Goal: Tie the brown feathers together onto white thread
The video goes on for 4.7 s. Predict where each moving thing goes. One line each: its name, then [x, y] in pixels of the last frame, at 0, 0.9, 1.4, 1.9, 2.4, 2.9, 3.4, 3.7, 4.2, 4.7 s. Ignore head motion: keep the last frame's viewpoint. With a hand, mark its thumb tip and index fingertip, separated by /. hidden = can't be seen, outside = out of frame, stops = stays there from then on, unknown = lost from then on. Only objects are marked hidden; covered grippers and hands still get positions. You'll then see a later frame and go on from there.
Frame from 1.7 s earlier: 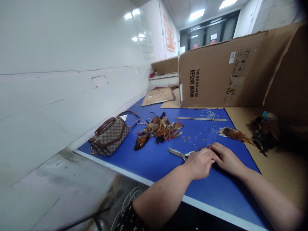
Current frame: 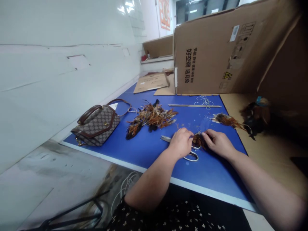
left hand: [191, 138]/[194, 136] [197, 130]/[194, 129] [199, 133]/[194, 133] [200, 135]/[197, 128] [203, 137]/[202, 132] [203, 136]/[201, 136] [203, 136]/[203, 133] [202, 136]/[203, 134] [201, 136]/[202, 134] [204, 136]/[201, 136]
right hand: [202, 135]/[203, 138] [202, 137]/[198, 140] [206, 132]/[202, 135] [202, 137]/[201, 139] [202, 140]/[200, 141] [201, 140]/[200, 142] [201, 139]/[202, 144] [201, 138]/[200, 142] [201, 137]/[200, 141] [204, 135]/[200, 129]

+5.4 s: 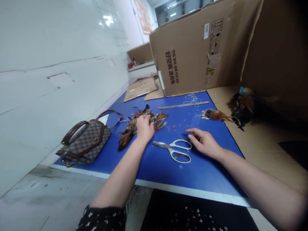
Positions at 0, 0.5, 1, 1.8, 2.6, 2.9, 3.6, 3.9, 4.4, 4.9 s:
small pile of loose brown feathers: [216, 116] [216, 116] [216, 116] [216, 116] [216, 116] [210, 114] [202, 125] [202, 128] [195, 129] [184, 131]
thin bunch of brown feathers: hidden hidden hidden [185, 129] [177, 132] [177, 132] [177, 133] [177, 133] [178, 133] [177, 130]
left hand: [152, 123]/[151, 117] [189, 140]/[192, 136] [184, 141]/[189, 136] [180, 132]/[181, 130] [176, 129]/[176, 130] [177, 129]/[177, 131] [178, 130]/[176, 132] [178, 130]/[177, 132] [179, 131]/[178, 132] [177, 127]/[176, 129]
right hand: [189, 136]/[186, 133] [197, 131]/[195, 132] unknown

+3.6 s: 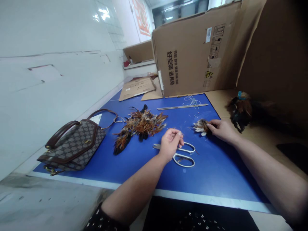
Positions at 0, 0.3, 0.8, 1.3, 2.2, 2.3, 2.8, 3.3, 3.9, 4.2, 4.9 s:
small pile of loose brown feathers: [203, 127] [203, 131] [199, 132] [199, 135] [199, 135] [199, 135] [199, 135] [199, 135] hidden hidden hidden
thin bunch of brown feathers: [181, 135] [181, 135] [182, 135] [180, 133] [188, 134] [188, 132] [190, 136] stops
left hand: [182, 132]/[180, 135] [182, 133]/[180, 135] [184, 134]/[181, 135] [181, 130]/[179, 131] [188, 130]/[185, 132] [186, 129]/[183, 131] [191, 132]/[186, 129] [194, 137]/[189, 130] [196, 136]/[192, 134] [194, 134]/[192, 136] [191, 134]/[190, 133]
right hand: [207, 125]/[206, 128] [213, 125]/[209, 120] [201, 128]/[203, 130] [203, 125]/[201, 123] [196, 138]/[189, 133] [198, 135]/[192, 130] [201, 129]/[197, 128] [195, 137]/[191, 133] [195, 135]/[195, 136] stops

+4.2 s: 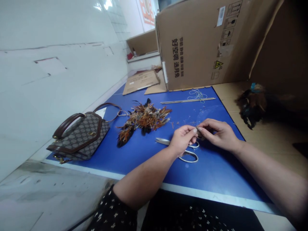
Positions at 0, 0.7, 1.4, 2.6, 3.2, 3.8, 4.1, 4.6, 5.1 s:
small pile of loose brown feathers: hidden hidden hidden [202, 131] [205, 127] [210, 123] [209, 123] [210, 123] [212, 119]
left hand: [198, 129]/[196, 131] [196, 129]/[195, 128] [199, 129]/[197, 131] [193, 125]/[192, 130] stops
right hand: [200, 129]/[198, 130] [201, 130]/[199, 130] [201, 129]/[199, 130] [203, 132]/[199, 131] [209, 119]/[208, 120] [220, 116]/[218, 115] [219, 122]/[213, 120] [217, 121]/[214, 121] [202, 124]/[200, 123]

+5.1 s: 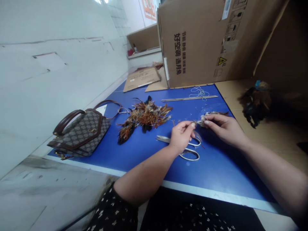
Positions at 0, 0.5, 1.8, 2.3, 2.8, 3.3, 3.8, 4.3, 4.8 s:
small pile of loose brown feathers: [214, 117] [214, 117] [214, 117] [214, 117] [208, 122] stops
thin bunch of brown feathers: [196, 126] [198, 127] [199, 126] [191, 122] [192, 123] [198, 129] [197, 128] [197, 126] [197, 125]
brown feather tuft with pale ends: hidden hidden hidden hidden [210, 115] [213, 114] [210, 115] [242, 101] [214, 111]
left hand: [196, 123]/[195, 127] [198, 125]/[197, 126] [200, 127]/[199, 131] [192, 123]/[193, 125] [194, 123]/[194, 126] [202, 125]/[200, 130] [214, 135]/[214, 136] [214, 142]/[213, 145] [199, 124]/[198, 125]
right hand: [205, 122]/[203, 121] [198, 129]/[195, 118] [205, 123]/[202, 123] [207, 125]/[207, 127] [212, 114]/[213, 116] [212, 114]/[214, 116] [210, 113]/[212, 115] [240, 97]/[241, 102] [214, 112]/[212, 110]

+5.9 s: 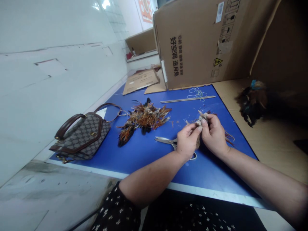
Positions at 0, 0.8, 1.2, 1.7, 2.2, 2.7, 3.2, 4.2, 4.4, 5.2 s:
thin bunch of brown feathers: [198, 127] [195, 128] [193, 129] [191, 127] [196, 127] [186, 125] [192, 127] stops
brown feather tuft with pale ends: [203, 117] [199, 118] [197, 121] [196, 122] [199, 124] [197, 123] hidden hidden hidden hidden
left hand: [203, 127]/[202, 124] [195, 124]/[195, 124] [195, 124]/[194, 122] [191, 121]/[189, 121] [196, 126]/[197, 123] [188, 121]/[188, 123] [195, 125]/[195, 130] [196, 126]/[197, 126] stops
right hand: [202, 121]/[203, 117] [196, 122]/[200, 116] [195, 125]/[196, 121] [195, 124]/[195, 127] [192, 127]/[196, 132] [194, 125]/[194, 130] [193, 129]/[195, 139] [198, 125]/[194, 122] [198, 126]/[193, 124] [214, 113]/[212, 113]

